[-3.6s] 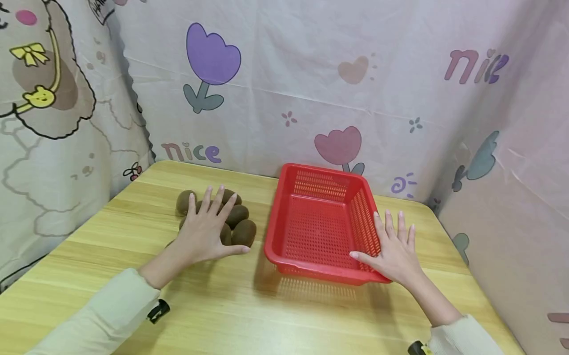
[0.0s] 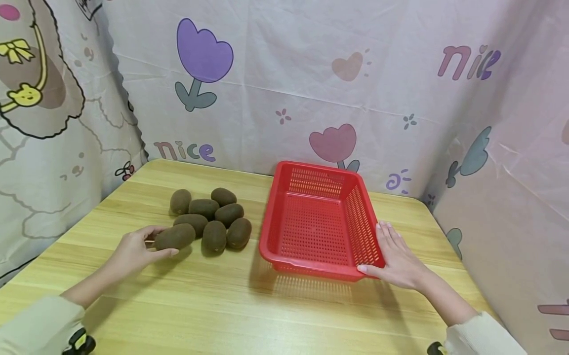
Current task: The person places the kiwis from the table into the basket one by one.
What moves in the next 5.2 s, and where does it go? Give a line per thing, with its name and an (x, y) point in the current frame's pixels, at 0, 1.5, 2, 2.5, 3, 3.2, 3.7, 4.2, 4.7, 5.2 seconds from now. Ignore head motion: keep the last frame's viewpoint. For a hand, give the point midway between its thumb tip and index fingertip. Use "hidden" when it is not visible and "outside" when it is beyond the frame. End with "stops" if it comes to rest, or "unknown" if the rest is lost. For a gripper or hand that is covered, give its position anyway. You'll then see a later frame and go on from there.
brown kiwi: (174, 238) (239, 208) (267, 207) (295, 216) (308, 237) (307, 244) (302, 248) stops
left hand: (164, 243) (229, 212) (260, 211) (288, 220) (302, 241) (298, 249) (297, 243) (299, 219) (266, 211) (226, 222)

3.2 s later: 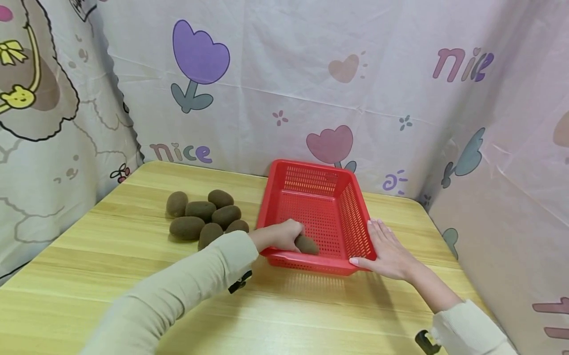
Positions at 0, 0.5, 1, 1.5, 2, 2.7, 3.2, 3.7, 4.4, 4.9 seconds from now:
left hand: (296, 251) (294, 245) (296, 220) (264, 212) (223, 224) (207, 238) (207, 238) (203, 240) (197, 244) (194, 233)

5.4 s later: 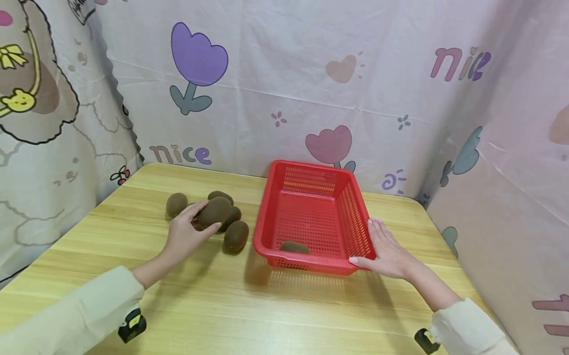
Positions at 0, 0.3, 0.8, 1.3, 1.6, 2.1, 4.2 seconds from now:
brown kiwi: (214, 212) (234, 204) (265, 204) (296, 221) (293, 228) (286, 234) (284, 231)
left hand: (206, 214) (227, 205) (261, 205) (294, 222) (290, 232) (291, 228) (228, 236)

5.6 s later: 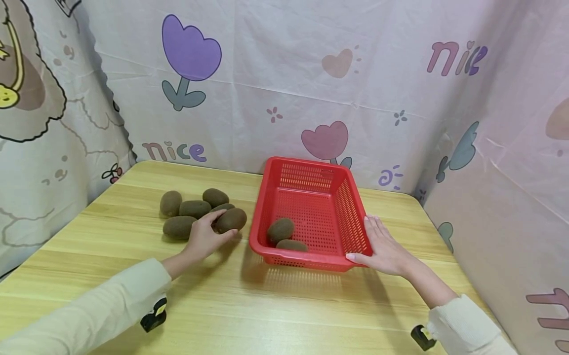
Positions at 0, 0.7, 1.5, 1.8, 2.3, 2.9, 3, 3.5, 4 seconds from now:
brown kiwi: (230, 221) (240, 203) (291, 214) (314, 226) (332, 247) (326, 250) stops
left hand: (223, 221) (235, 204) (286, 216) (313, 228) (330, 253) (328, 247) (330, 242) (322, 212) (280, 202)

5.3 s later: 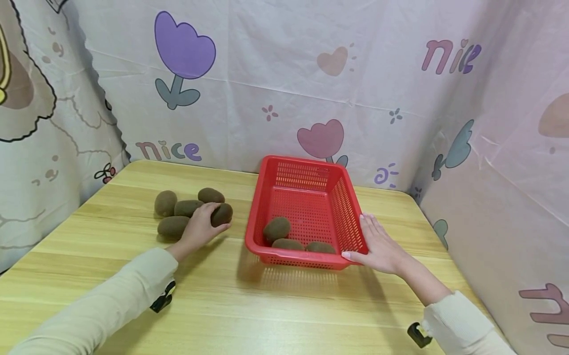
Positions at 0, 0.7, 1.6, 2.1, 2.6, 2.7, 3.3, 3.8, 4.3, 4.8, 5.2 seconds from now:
brown kiwi: (220, 215) (226, 218) (227, 197) (243, 185) (266, 185) (273, 189) (300, 205) (306, 230) (303, 234) stops
left hand: (218, 215) (219, 218) (221, 197) (237, 187) (263, 186) (269, 189) (298, 206) (303, 232) (302, 225) (294, 212) (278, 208)

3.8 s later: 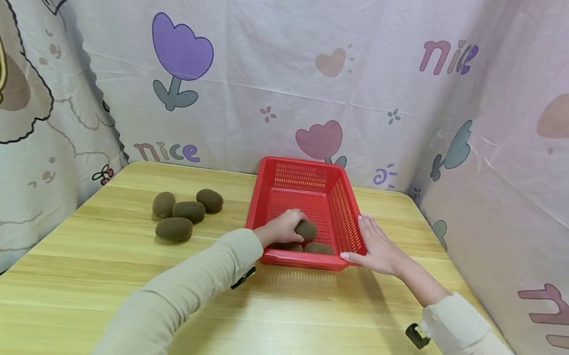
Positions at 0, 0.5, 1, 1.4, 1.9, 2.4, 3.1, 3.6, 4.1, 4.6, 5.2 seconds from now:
brown kiwi: (173, 229) (173, 229) (173, 229) (173, 229) (173, 229) (173, 229) (173, 229) (172, 230) (174, 230) (179, 229) (193, 213)
left hand: (302, 233) (300, 226) (292, 213) (276, 209) (251, 209) (221, 213) (180, 223) (169, 230) (165, 232) (170, 230) (185, 214)

